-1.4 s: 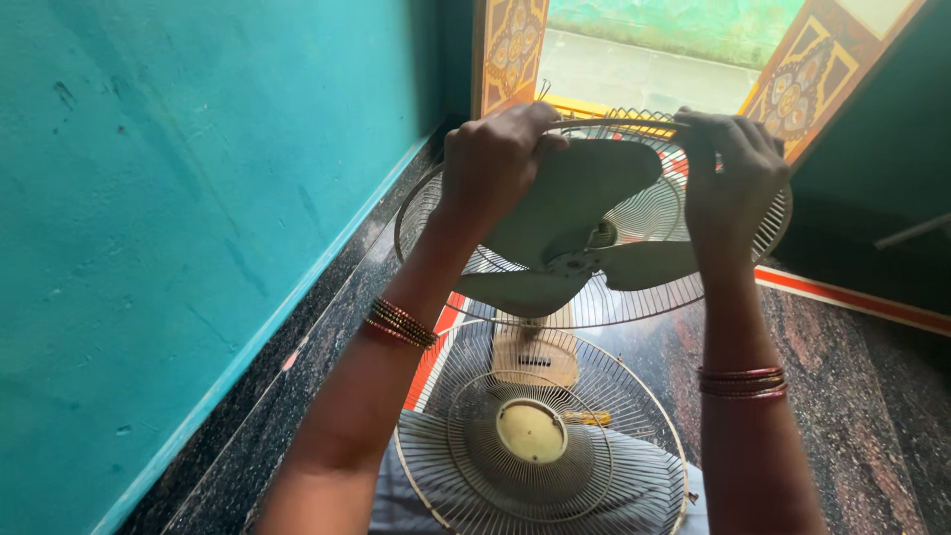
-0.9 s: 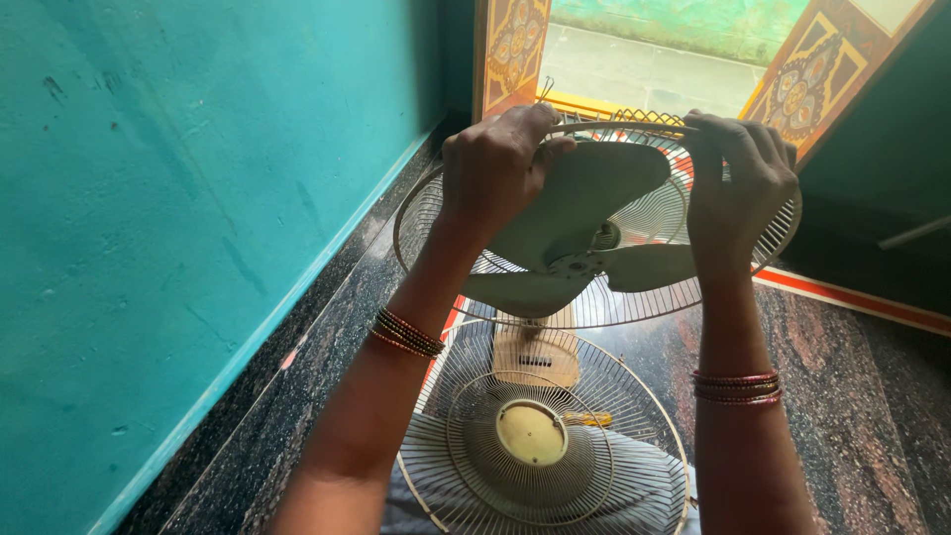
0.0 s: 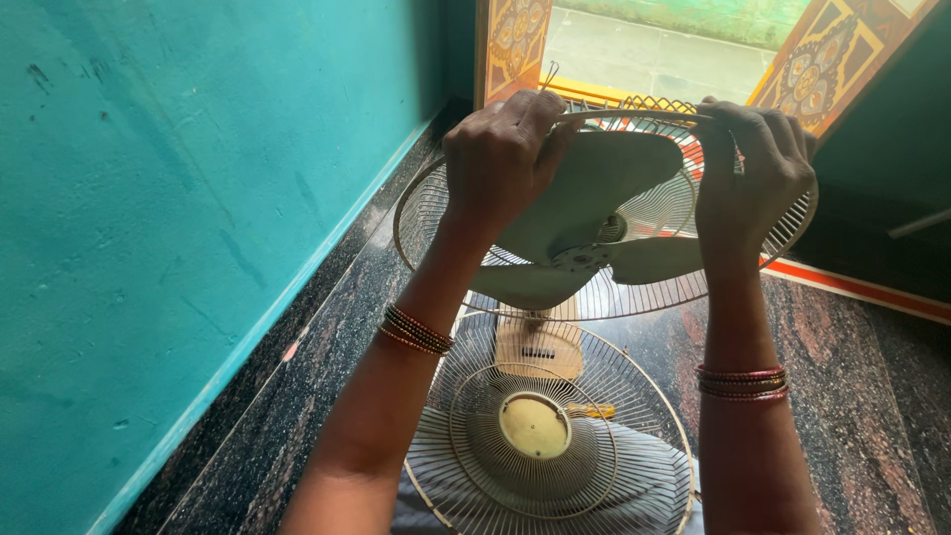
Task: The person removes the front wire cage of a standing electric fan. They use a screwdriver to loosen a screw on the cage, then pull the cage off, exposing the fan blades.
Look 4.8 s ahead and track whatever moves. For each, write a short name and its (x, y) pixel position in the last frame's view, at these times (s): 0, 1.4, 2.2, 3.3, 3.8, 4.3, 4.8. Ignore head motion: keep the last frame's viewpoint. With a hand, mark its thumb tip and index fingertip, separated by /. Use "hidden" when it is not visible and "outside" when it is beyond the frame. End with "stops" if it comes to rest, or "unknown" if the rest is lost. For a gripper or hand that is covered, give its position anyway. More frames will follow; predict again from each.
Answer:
front wire fan cage with yellow hub: (538, 425) (538, 425) (538, 425) (538, 425) (538, 425) (533, 419) (596, 365)
left hand: (575, 119)/(554, 106) (588, 132)/(552, 108) (482, 201)/(422, 147) (399, 213)/(397, 202) (473, 403)/(454, 362) (471, 528)/(463, 524) (504, 385)/(480, 365)
right hand: (710, 120)/(706, 118) (714, 125)/(708, 115) (783, 184)/(809, 160) (781, 259)/(784, 248) (691, 371)/(713, 356) (564, 505)/(552, 480) (710, 406)/(776, 358)

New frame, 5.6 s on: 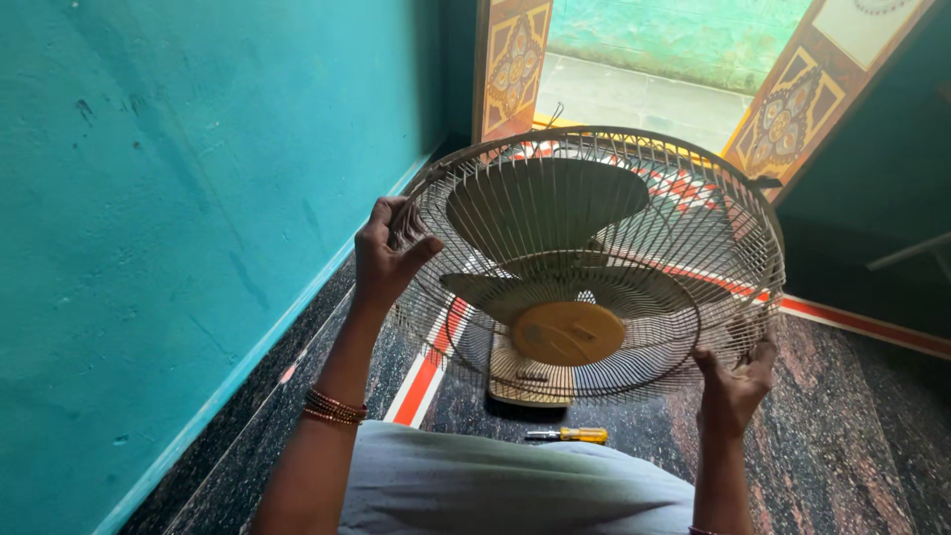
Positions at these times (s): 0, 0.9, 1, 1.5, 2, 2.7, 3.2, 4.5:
left hand: (441, 241)/(413, 212) (435, 229)/(408, 204) (433, 226)/(408, 203) (424, 235)/(403, 205) (438, 228)/(409, 197) (441, 235)/(408, 205) (445, 231)/(414, 204) (439, 148)/(438, 150)
right hand: (693, 348)/(761, 318) (674, 340)/(741, 309) (678, 342)/(747, 310) (703, 356)/(775, 318) (694, 331)/(771, 292) (779, 185)/(772, 182) (779, 193)/(770, 186) (779, 196)/(766, 189)

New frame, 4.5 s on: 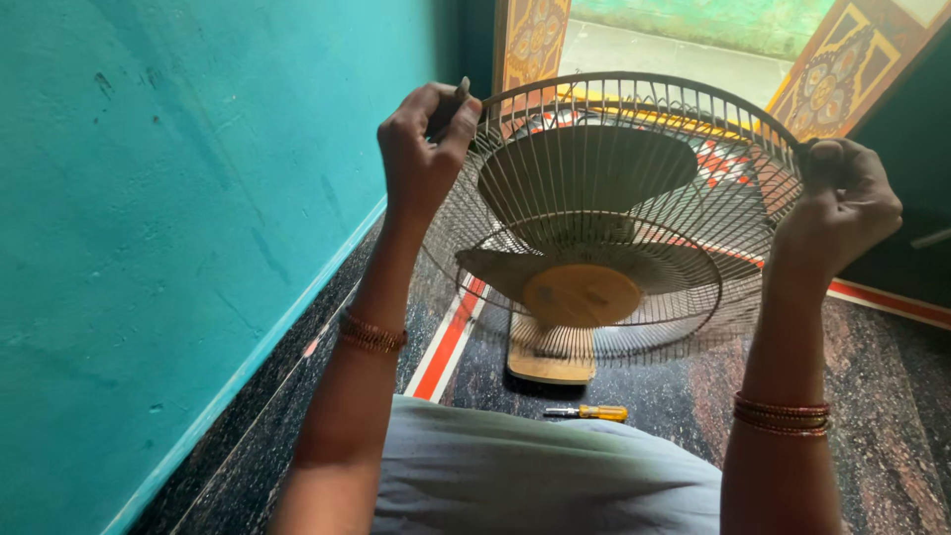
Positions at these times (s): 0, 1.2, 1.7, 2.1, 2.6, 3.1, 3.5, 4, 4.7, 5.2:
left hand: (466, 108)/(465, 111) (471, 117)/(464, 119) (471, 111)/(465, 117) (470, 107)/(462, 111) (468, 105)/(458, 109) (463, 114)/(453, 91) (467, 110)/(463, 114) stops

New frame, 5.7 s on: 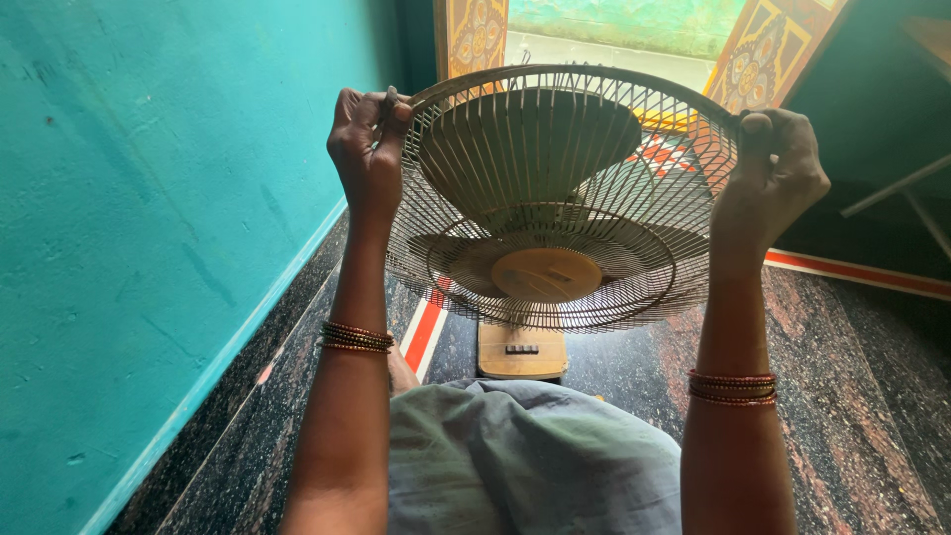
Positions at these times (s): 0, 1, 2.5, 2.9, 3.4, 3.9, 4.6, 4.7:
front wire fan cage with yellow hub: (557, 211) (559, 210) (552, 211) (529, 229) (477, 238) (476, 238) (467, 237) (467, 236)
electric fan with blades and rear cage: (535, 220) (535, 220) (534, 219) (554, 222) (553, 227) (549, 214) stops
left hand: (409, 99)/(406, 107) (410, 99)/(406, 107) (408, 103)/(404, 105) (413, 115)/(413, 106) stops
right hand: (760, 115)/(747, 121) (760, 113)/(744, 120) (618, 60)/(620, 43) (638, 68)/(628, 54) (629, 60)/(626, 51) (669, 242)/(670, 235) (570, 330)/(571, 310) (566, 329)/(569, 310)

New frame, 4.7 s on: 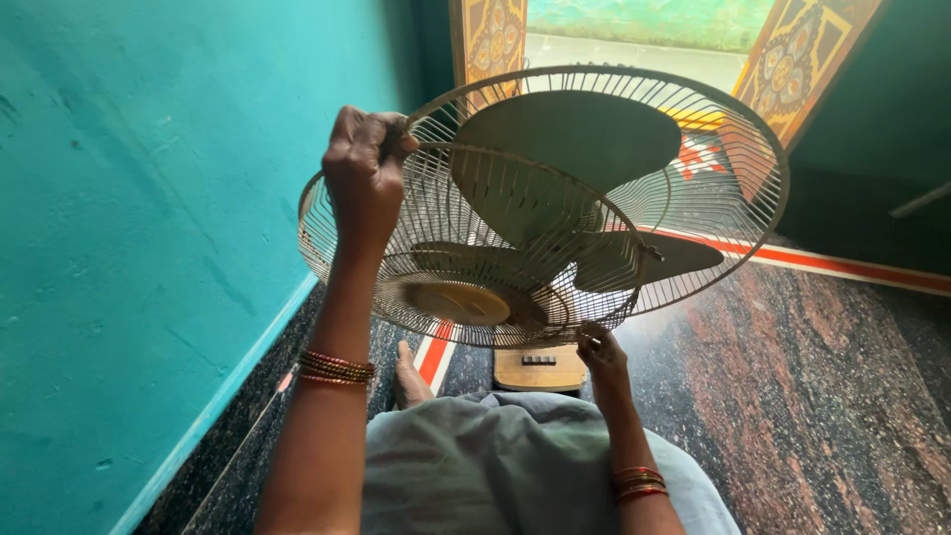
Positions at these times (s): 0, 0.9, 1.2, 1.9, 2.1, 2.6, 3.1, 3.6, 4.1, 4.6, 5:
front wire fan cage with yellow hub: (473, 251) (579, 220) (590, 236) (645, 283) (639, 211) (592, 187) (574, 199) (561, 222) (554, 225) stops
left hand: (412, 137)/(402, 128) (371, 134)/(381, 129) (357, 186)/(365, 180) (411, 308)/(417, 313) (421, 247)/(426, 252) (401, 211)/(407, 226) (357, 163)/(365, 176) (410, 122)/(360, 83) (587, 144)/(516, 65) (594, 143)/(505, 92) (574, 117)/(501, 72)
right hand: (581, 344)/(584, 325) (765, 287)/(778, 279) (792, 303)/(810, 284) (870, 233)/(873, 216) (866, 151)/(861, 136) (765, 116)/(759, 93) (821, 180)/(776, 190) (806, 227)/(771, 247) (802, 224)/(768, 234) stops

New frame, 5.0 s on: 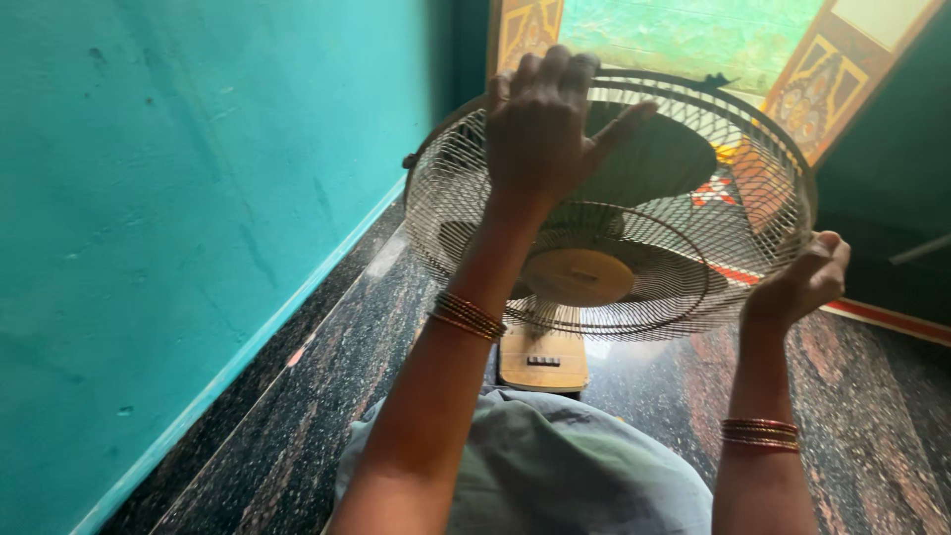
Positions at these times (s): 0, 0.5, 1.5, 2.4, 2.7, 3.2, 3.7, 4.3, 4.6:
front wire fan cage with yellow hub: (599, 220) (596, 219) (596, 217) (599, 219) (608, 208) (617, 202) (612, 208) (628, 224) (604, 214)
left hand: (651, 110)/(584, 66) (651, 108)/(586, 76) (654, 123)/(588, 67) (644, 111)/(586, 71) (652, 103)/(589, 67) (674, 120)/(603, 56) (675, 127)/(608, 58) (669, 140)/(606, 67) (658, 118)/(607, 75)
right hand: (832, 241)/(801, 251) (833, 242)/(802, 252) (836, 248)/(801, 253) (836, 251)/(799, 259) (844, 259)/(803, 267) (849, 259)/(808, 266) (839, 275)/(821, 281) (876, 303)/(832, 306) (835, 292)/(788, 295)

